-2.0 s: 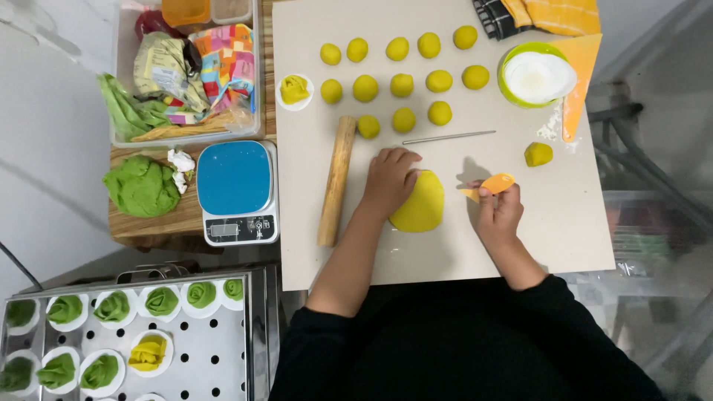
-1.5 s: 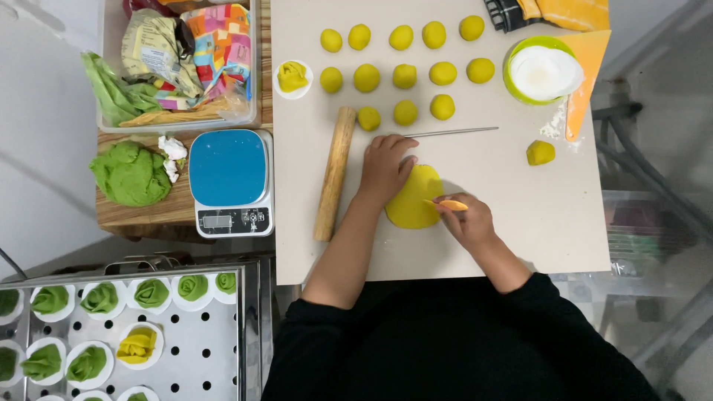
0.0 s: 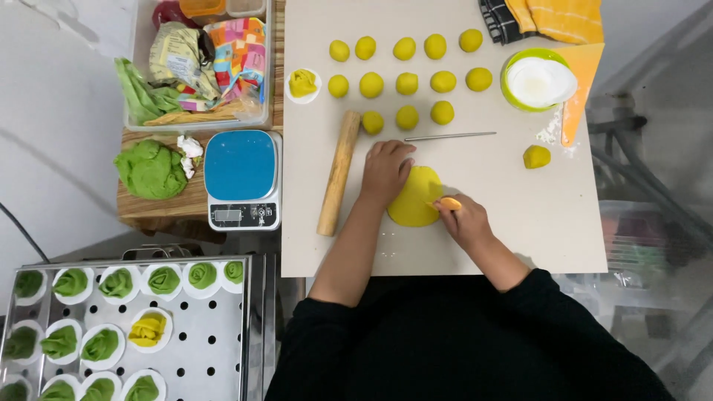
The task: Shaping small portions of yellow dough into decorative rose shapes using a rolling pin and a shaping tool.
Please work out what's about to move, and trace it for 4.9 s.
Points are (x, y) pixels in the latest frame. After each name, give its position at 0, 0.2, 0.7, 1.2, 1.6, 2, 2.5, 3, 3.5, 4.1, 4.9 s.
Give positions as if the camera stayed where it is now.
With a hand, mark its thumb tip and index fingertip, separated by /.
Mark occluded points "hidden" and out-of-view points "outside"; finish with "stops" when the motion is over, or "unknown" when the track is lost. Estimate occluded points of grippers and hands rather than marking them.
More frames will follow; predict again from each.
small orange plastic scraper: (446, 204) (465, 204) (444, 177) (442, 186) (439, 186) (433, 185) (452, 178) (440, 182) (449, 175) (438, 157) (422, 166)
left hand: (410, 160)/(413, 150) (410, 163)/(409, 143) (434, 230)/(396, 181) (435, 225)/(398, 182) (434, 226)/(398, 183) (435, 225)/(397, 182) (434, 225)/(398, 183) (435, 225)/(400, 182) (436, 226)/(399, 182) (435, 224)/(390, 181) (432, 221)/(388, 180)
right hand: (435, 203)/(441, 202) (454, 208)/(460, 212) (436, 181)/(446, 177) (437, 190)/(438, 181) (433, 191)/(432, 180) (429, 191)/(428, 182) (445, 180)/(446, 179) (435, 183)/(437, 184) (443, 177)/(446, 183) (431, 165)/(429, 152) (412, 172)/(407, 159)

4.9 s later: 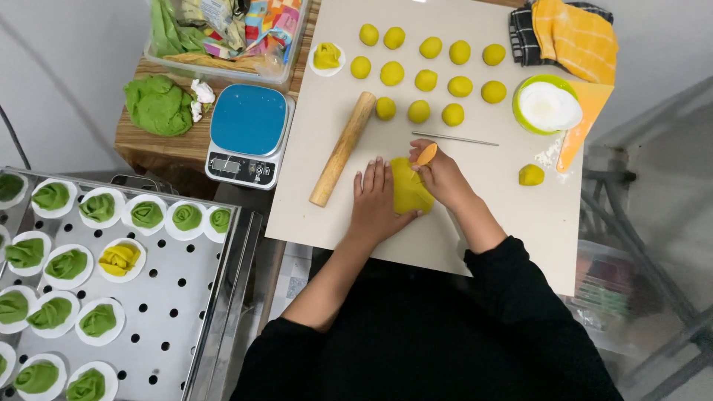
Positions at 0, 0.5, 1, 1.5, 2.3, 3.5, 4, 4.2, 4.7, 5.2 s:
small orange plastic scraper: (424, 157) (423, 157) (431, 131) (410, 159) (399, 160) (401, 173) (396, 180) (374, 189) (435, 195) (432, 196)
left hand: (423, 212)/(389, 166) (424, 211)/(389, 165) (414, 222)/(376, 179) (414, 217)/(380, 178) (413, 214)/(381, 176) (400, 213)/(370, 178) (400, 214)/(371, 175) (386, 214)/(360, 173) (377, 202)/(354, 171) (378, 201)/(356, 168)
right hand: (414, 161)/(411, 148) (413, 160)/(413, 150) (425, 134)/(419, 124) (401, 164)/(391, 158) (394, 164)/(385, 160) (399, 182)/(402, 177) (395, 181)/(397, 182) (375, 188)/(380, 190) (419, 203)/(434, 182) (416, 204)/(428, 188)

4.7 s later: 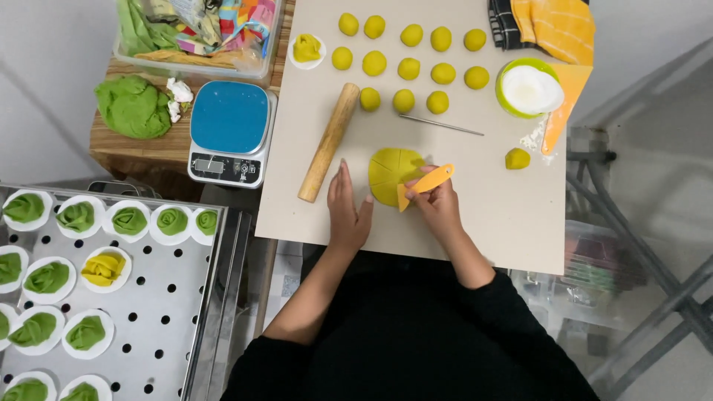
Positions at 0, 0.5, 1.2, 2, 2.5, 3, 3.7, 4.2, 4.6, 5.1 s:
small orange plastic scraper: (426, 184) (423, 186) (418, 189) (411, 199) (448, 182) (473, 171) stops
left hand: (367, 195)/(342, 164) (368, 193)/(344, 161) (370, 192)/(346, 161) (376, 197)/(351, 166) (385, 200)/(363, 170) (392, 166)/(380, 146) (390, 155)/(387, 147) (388, 154)/(390, 147) (393, 161)/(391, 160) (395, 165)/(392, 158)
right hand: (409, 193)/(423, 171) (407, 194)/(418, 177) (402, 195)/(411, 178) (399, 207)/(404, 200) (454, 194)/(453, 175) (426, 164)/(423, 149) (410, 159)/(406, 151) (398, 154)/(395, 150) (404, 155)/(402, 155) (406, 157)/(395, 148)

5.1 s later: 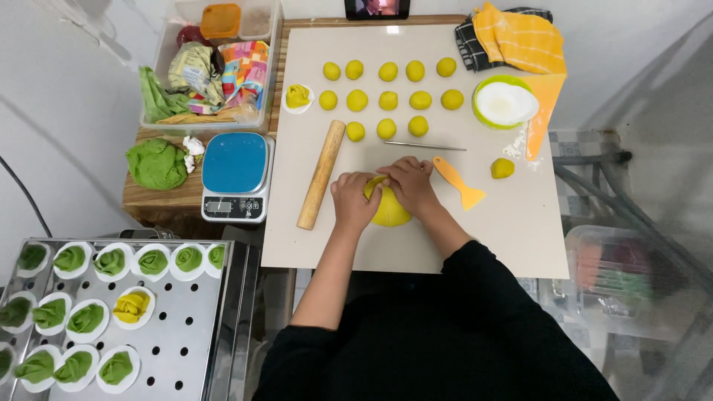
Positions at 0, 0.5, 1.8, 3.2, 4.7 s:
right hand: (389, 177)/(379, 170) (384, 179)/(382, 175) (385, 179)/(383, 178) stops

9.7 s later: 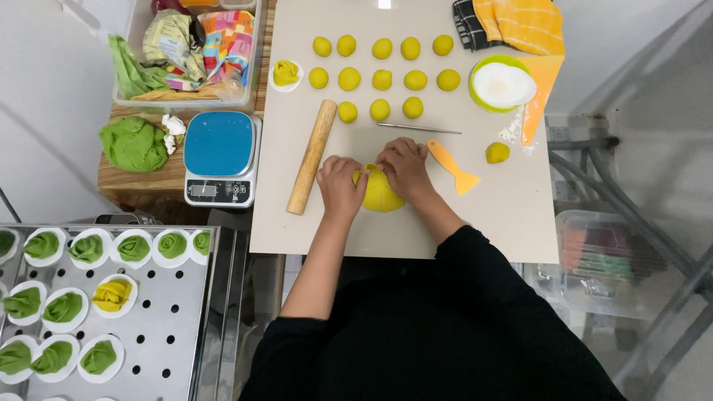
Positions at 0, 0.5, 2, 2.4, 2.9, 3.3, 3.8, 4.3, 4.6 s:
left hand: (365, 172)/(362, 171) (368, 170)/(368, 170) (365, 171)/(366, 171) (364, 173)/(365, 173) (370, 173)/(368, 171) (364, 171)/(365, 171) (367, 172)/(364, 170) (367, 172)/(364, 169) (365, 173)/(363, 157)

